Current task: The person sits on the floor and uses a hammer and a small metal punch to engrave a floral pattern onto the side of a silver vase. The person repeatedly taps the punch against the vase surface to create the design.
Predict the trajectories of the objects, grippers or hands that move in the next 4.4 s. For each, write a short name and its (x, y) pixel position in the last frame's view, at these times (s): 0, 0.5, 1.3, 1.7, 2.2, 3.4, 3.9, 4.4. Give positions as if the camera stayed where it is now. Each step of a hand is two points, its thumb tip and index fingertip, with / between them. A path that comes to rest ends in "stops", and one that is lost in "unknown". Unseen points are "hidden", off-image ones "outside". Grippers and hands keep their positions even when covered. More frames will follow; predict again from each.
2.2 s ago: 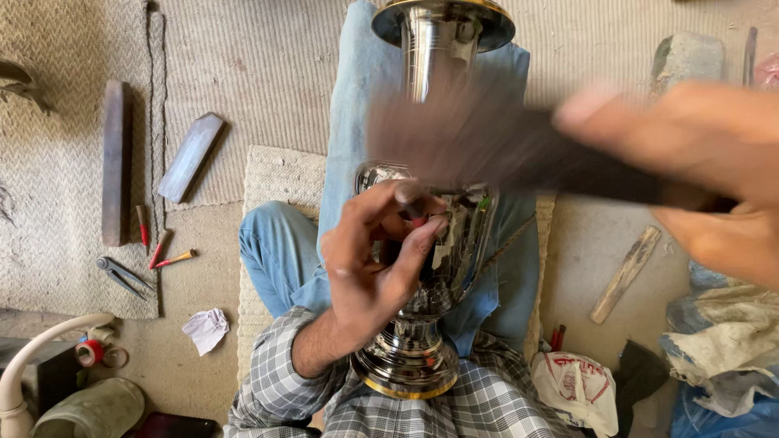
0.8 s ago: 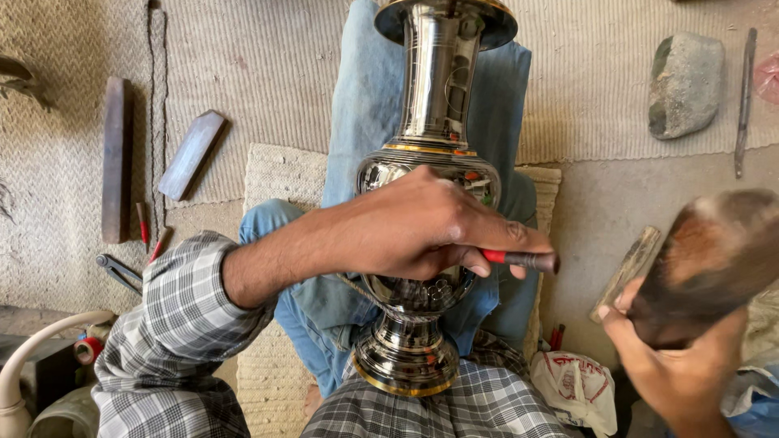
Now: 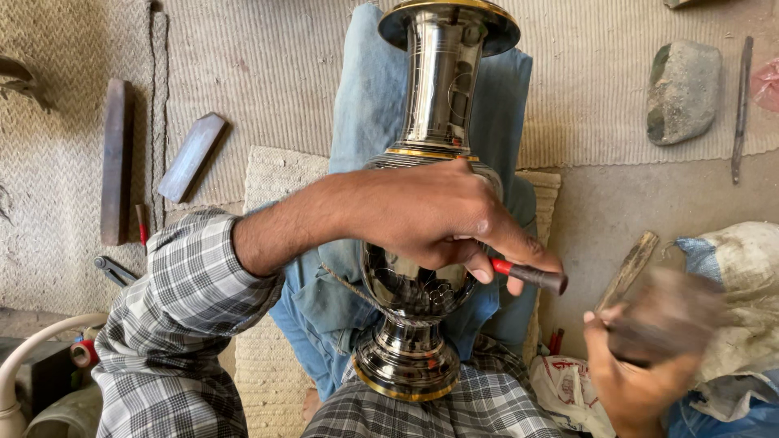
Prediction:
dark wooden mallet stick: (663, 319) (615, 298) (734, 281) (671, 162) (556, 100) (566, 191) (747, 257) (605, 133)
metal punch with red band: (521, 273) (521, 263) (498, 251) (464, 204) (407, 206) (453, 232) (482, 232) (443, 228)
left hand: (491, 283)/(567, 277) (497, 261)/(557, 262) (473, 256)/(529, 230) (454, 228)/(467, 171) (426, 218)/(403, 170) (459, 244)/(456, 200) (467, 254)/(501, 204) (445, 244)/(444, 206)
right hand: (594, 322)/(689, 301) (593, 312)/(649, 305) (648, 279)/(688, 255) (667, 231)/(686, 165) (670, 138)/(580, 77) (653, 242)/(611, 151) (668, 257)/(692, 255) (647, 219)/(618, 112)

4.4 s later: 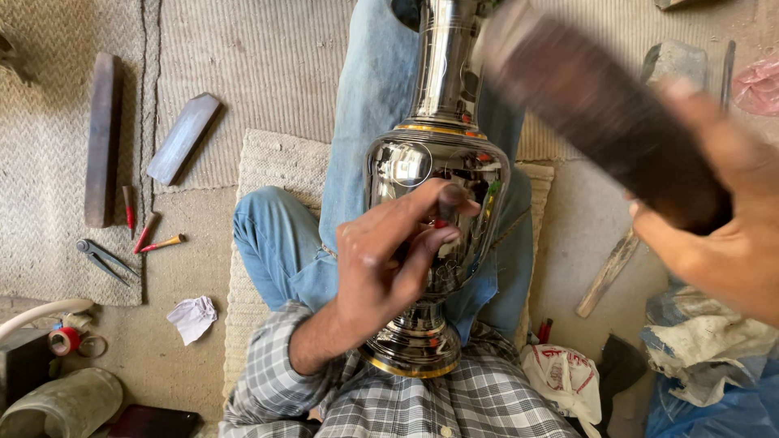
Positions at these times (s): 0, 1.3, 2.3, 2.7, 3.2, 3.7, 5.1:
dark wooden mallet stick: (602, 122) (549, 157) (674, 113) (681, 138) (632, 248) (617, 251) (517, 297)
metal punch with red band: (446, 211) hidden (480, 162) (508, 181) (521, 223) (520, 216) hidden
left hand: (446, 228)/(447, 188) (424, 190)/(389, 156) (474, 185)/(490, 128) (488, 198)/(532, 156) (493, 232)/(559, 212) (502, 214)/(563, 202) (298, 338)/(287, 327)
right hand: (640, 207)/(617, 100) (657, 186)/(575, 133) (665, 200)/(691, 99) (629, 238)/(663, 179) (573, 269)/(620, 236) (556, 268)/(607, 240) (495, 280)/(505, 238)

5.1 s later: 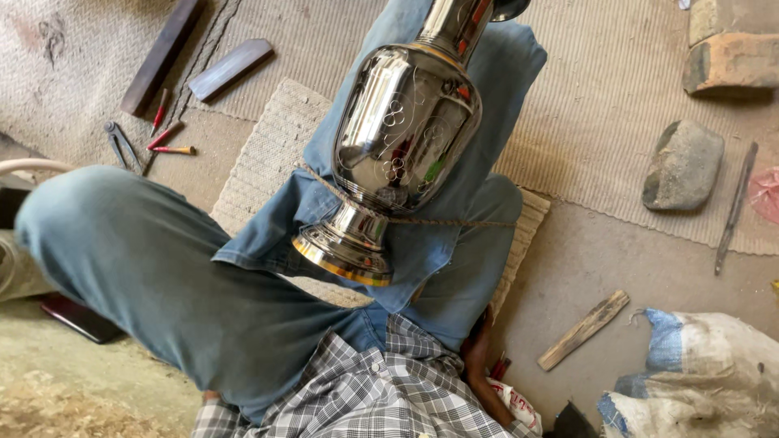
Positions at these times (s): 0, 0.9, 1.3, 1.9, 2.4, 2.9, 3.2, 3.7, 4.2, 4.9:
dark wooden mallet stick: (482, 331) (471, 323) hidden hidden hidden (483, 261) stops
metal punch with red band: hidden hidden hidden hidden hidden hidden (296, 236) (309, 247) (306, 249) (316, 180)
silver vase with gold trim: (405, 125) (405, 125) (405, 125) (405, 125) (405, 125) (405, 125) (395, 141) (399, 147) (398, 151) (404, 160)
left hand: (258, 305)/(253, 292) (238, 214)/(249, 183) unknown
right hand: (469, 317)/(490, 277) (463, 321)/(497, 287) (495, 307)/(526, 291) (484, 264)/(450, 248) (479, 243)/(439, 239) (493, 296)/(511, 280) (388, 291)/(382, 273) (381, 302)/(371, 294) (366, 300)/(357, 292) (414, 309)/(406, 299)

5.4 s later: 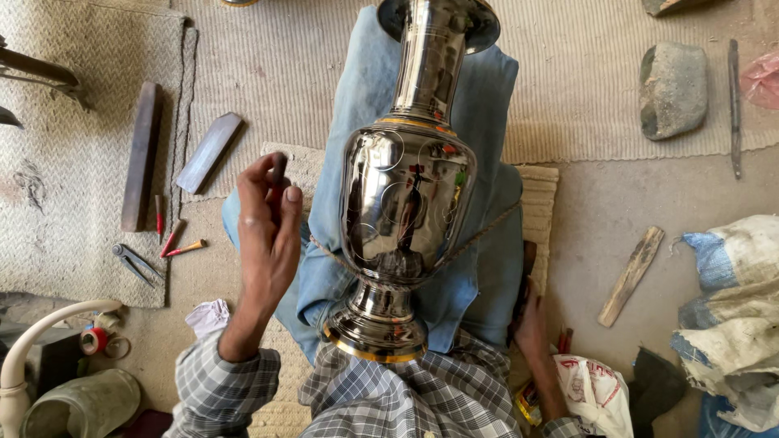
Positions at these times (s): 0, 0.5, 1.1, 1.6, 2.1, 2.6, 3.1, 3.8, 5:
dark wooden mallet stick: (525, 277) (597, 275) (628, 280) (628, 290) (625, 295) (588, 286) (545, 217) (549, 225) (561, 263)
metal punch with red band: (276, 180) (407, 195) (452, 219) (470, 244) (472, 257) (465, 258) (402, 232) (417, 234) (451, 215)
left hand: (296, 187)/(299, 172) (409, 205)/(413, 172) (450, 246)/(475, 198) (446, 258)/(504, 227) (446, 274)/(510, 247) (440, 260)/(491, 246) (408, 239)/(406, 216) (409, 242)/(418, 213) (439, 240)/(471, 189)
right hand: (517, 298)/(530, 261) (593, 297)/(610, 263) (532, 341)/(571, 289) (529, 337)/(567, 302) (545, 335)/(623, 307) (562, 309)/(613, 286) (605, 285)/(603, 215) (619, 287)/(579, 209) (497, 297)/(522, 287)

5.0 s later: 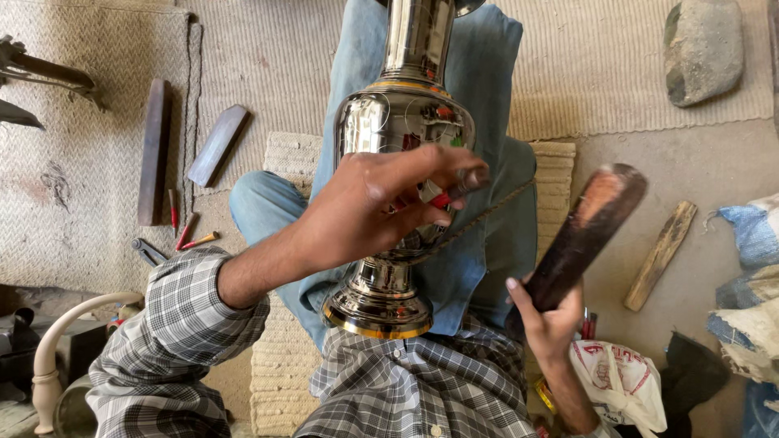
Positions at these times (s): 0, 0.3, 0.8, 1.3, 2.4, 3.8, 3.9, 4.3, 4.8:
dark wooden mallet stick: (581, 243) (629, 249) (675, 299) (555, 242) (448, 196) (541, 175) (534, 197) (585, 235) (594, 286)
metal punch with red band: (455, 191) (468, 204) (474, 231) (475, 229) hidden (411, 210) (420, 215) (462, 230) (482, 265)
left hand: (444, 219)/(474, 161) (448, 227)/(495, 182) (450, 241)/(512, 212) (449, 247)/(507, 209) (382, 244)/(358, 230) (415, 221)/(417, 195) (420, 225)/(427, 194) (435, 243)/(474, 207) (450, 271)/(502, 258)
right hand: (514, 282)/(541, 271) (543, 292)/(579, 277) (581, 294)/(660, 272) (567, 276)/(605, 253) (603, 225)/(497, 166) (625, 234)/(588, 137) (630, 247)/(574, 157) (585, 282)/(616, 236) (539, 299)/(592, 278)

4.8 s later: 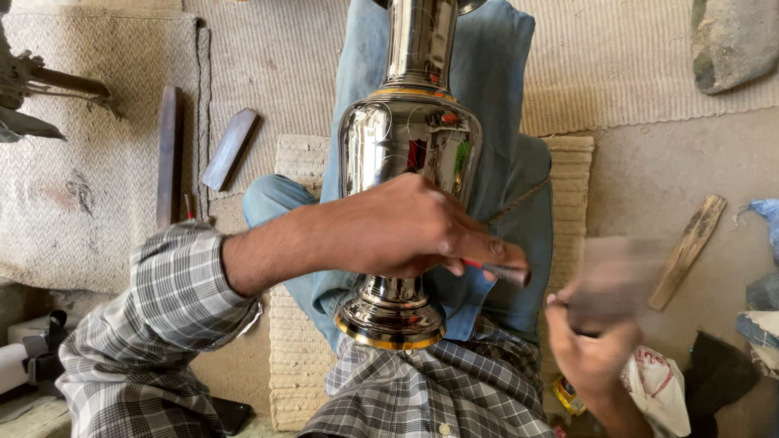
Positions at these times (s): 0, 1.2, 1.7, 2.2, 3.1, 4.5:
dark wooden mallet stick: (612, 286) (598, 309) (668, 362) (616, 263) (507, 181) (541, 163)
metal punch with red band: (493, 269) (502, 214) (497, 260) (491, 234) (397, 217) (403, 202)
left hand: (461, 274)/(514, 262) (483, 240)/(542, 198) (464, 267)/(538, 262) (471, 245)/(530, 219) (406, 219)/(383, 185) (416, 217)/(403, 180)
right hand: (555, 298)/(611, 277) (487, 309)/(530, 273) (593, 342)/(689, 342) (572, 290)/(638, 261) (652, 214)/(559, 127) (645, 212)/(599, 115)

